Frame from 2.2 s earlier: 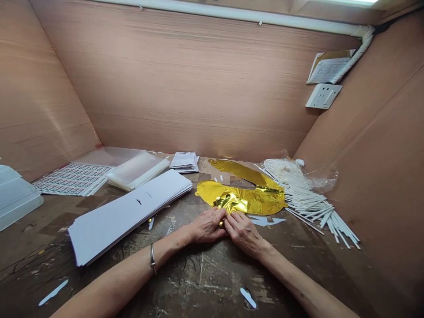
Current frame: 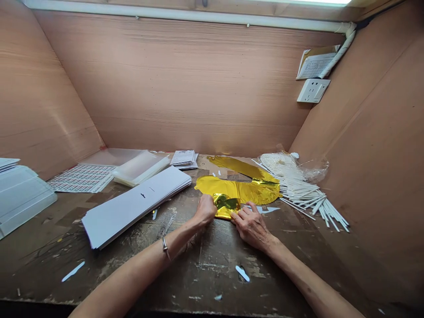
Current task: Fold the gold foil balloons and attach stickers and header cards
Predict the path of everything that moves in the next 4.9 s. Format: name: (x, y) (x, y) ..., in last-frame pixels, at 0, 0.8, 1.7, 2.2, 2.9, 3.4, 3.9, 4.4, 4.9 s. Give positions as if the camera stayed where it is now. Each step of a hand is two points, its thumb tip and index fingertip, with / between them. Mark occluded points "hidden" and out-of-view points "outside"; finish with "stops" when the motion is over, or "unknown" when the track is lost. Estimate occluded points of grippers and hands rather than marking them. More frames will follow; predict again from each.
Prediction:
folded gold foil balloon: (226, 207) (224, 213) (221, 214) (227, 214) (235, 213) (237, 215) hidden hidden hidden
white printed header card: (140, 196) (140, 196) (138, 199) (176, 199) (210, 200) (216, 204) (237, 214) (236, 216) (235, 212)
left hand: (211, 209)/(214, 210) (223, 200)/(216, 202) (170, 199)/(163, 195) (195, 207)/(195, 204) (188, 182)/(172, 178) (206, 189)/(207, 185) (241, 241)/(240, 212) (240, 233)/(237, 209) (234, 210)/(223, 203)
right hand: (236, 221)/(232, 217) (236, 201)/(238, 204) (226, 208)/(229, 210) unknown

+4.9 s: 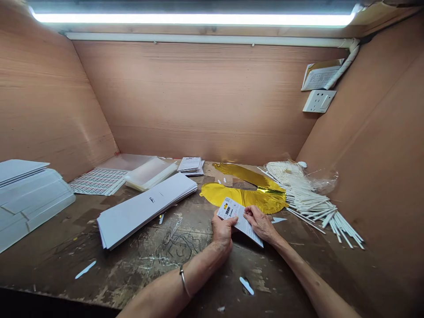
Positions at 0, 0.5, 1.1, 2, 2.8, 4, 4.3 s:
white printed header card: (239, 221) (224, 211) (205, 213) (206, 213) (233, 209) (234, 254) (231, 257)
clear plastic sleeve: hidden hidden (150, 170) (151, 171) (221, 219) (224, 216) (223, 216)
left hand: (238, 219)/(228, 211) (216, 208)/(214, 192) (157, 180)/(154, 183) (147, 174)/(147, 176) (223, 201)/(216, 196) (219, 208)/(216, 209) unknown
right hand: (245, 215)/(245, 213) (233, 209)/(227, 212) (208, 210)/(205, 214) (210, 211)/(205, 213) (235, 211)/(235, 212) (242, 246)/(236, 245) (239, 250)/(232, 247)

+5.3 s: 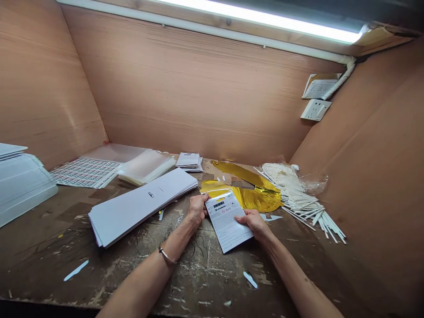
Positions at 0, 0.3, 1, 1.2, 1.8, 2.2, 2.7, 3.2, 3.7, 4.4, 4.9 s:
white printed header card: (229, 222) (225, 214) (231, 203) (235, 203) (232, 201) (230, 196) (226, 202) stops
clear plastic sleeve: (226, 215) (224, 208) (232, 201) (236, 201) (234, 201) (231, 197) (228, 205) stops
left hand: (210, 194)/(211, 198) (221, 200)/(219, 196) (228, 199)/(232, 194) (231, 201)/(233, 198) (227, 201)/(229, 199) (228, 199)/(225, 197) (240, 221)/(236, 211) (240, 218)/(236, 210) (239, 219)/(235, 208) outside (309, 283)/(305, 277)
right hand: (234, 218)/(232, 216) (233, 211)/(232, 206) (241, 205)/(238, 194) (243, 204)/(239, 198) (240, 208)/(236, 205) (237, 204)/(235, 202) (298, 214)/(301, 214) (302, 216)/(301, 218) (284, 199)/(283, 199) outside unknown

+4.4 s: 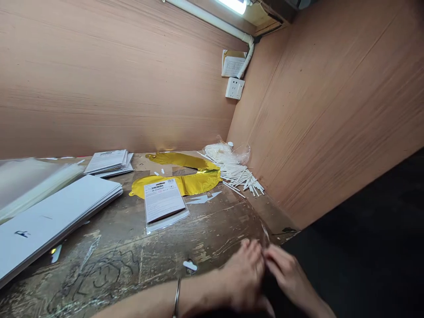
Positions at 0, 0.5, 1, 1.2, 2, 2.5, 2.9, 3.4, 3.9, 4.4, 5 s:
white printed header card: (164, 201) (164, 201) (164, 201) (163, 196) (162, 195) (159, 194) (157, 193) (157, 194) (148, 192) (148, 190) (147, 196)
clear plastic sleeve: (165, 206) (165, 206) (165, 206) (164, 200) (163, 198) (161, 197) (159, 196) (158, 197) (148, 194) (148, 192) (147, 198)
white straw: hidden (234, 190) (231, 189) (233, 189) (181, 204) (179, 205) (180, 201) (182, 198) (172, 202) (182, 187) (180, 195)
left hand: (268, 292)/(266, 257) (229, 248)/(229, 243) (170, 212)/(165, 204) (169, 211)/(164, 206) (169, 210)/(166, 207) (169, 198)/(164, 186) (168, 201)/(165, 189) (143, 200)/(134, 196) (155, 194)/(159, 197) (151, 196)/(148, 189) (146, 201)/(145, 207)

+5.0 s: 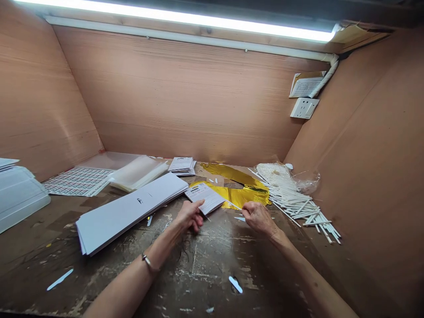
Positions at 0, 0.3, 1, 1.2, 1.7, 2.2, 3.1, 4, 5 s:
white printed header card: (205, 198) (205, 196) (205, 194) (203, 197) (205, 197) (201, 200) (202, 186) (203, 205) (209, 207)
clear plastic sleeve: (205, 200) (206, 198) (206, 196) (204, 199) (207, 201) (202, 201) (202, 187) (205, 208) (210, 211)
white straw: (235, 206) (234, 214) (234, 202) (229, 203) (231, 204) (229, 207) (222, 185) hidden hidden
left hand: (205, 202)/(203, 206) (221, 210)/(215, 201) (222, 201)/(217, 205) (220, 212)/(217, 213) (221, 204)/(216, 192) (221, 210)/(222, 206) (211, 196)/(205, 197) (197, 230)/(205, 226) (214, 236)/(216, 213)
right hand: (244, 209)/(243, 215) (243, 219)/(242, 224) (242, 206)/(239, 210) (233, 209)/(231, 211) (238, 208)/(234, 210) (238, 213)/(234, 216) (229, 188)/(226, 189) (223, 215)/(225, 216) (223, 229)/(223, 227)

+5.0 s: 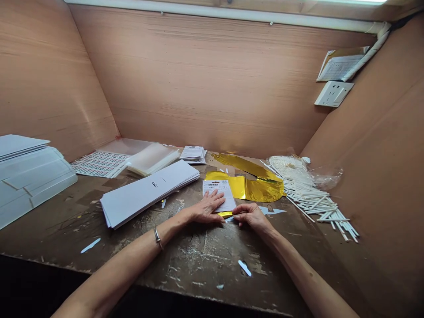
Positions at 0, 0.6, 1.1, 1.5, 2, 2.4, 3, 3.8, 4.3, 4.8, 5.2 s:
white printed header card: (219, 195) (220, 197) (221, 196) (222, 190) (223, 191) (222, 187) (228, 188) (221, 175) (224, 195) (224, 196) (226, 201)
clear plastic sleeve: (220, 199) (221, 200) (221, 199) (222, 192) (223, 193) (222, 189) (228, 190) (221, 176) (224, 197) (224, 197) (226, 201)
left hand: (224, 223)/(226, 201) (220, 216)/(224, 209) (222, 213)/(228, 203) (205, 193)/(210, 198) (216, 198)/(220, 194) (214, 196)/(218, 193) (220, 199)/(224, 193) (218, 182)/(219, 178) (222, 197)/(220, 199) unknown
right hand: (234, 217)/(233, 215) (236, 217)/(235, 216) (235, 216)/(235, 215) (239, 204)/(239, 200) (235, 210)/(234, 208) (237, 207)/(237, 211) (246, 206)/(239, 205) (236, 263)/(240, 275) (247, 216)/(235, 213) (247, 219)/(237, 215) (242, 217)/(239, 221)

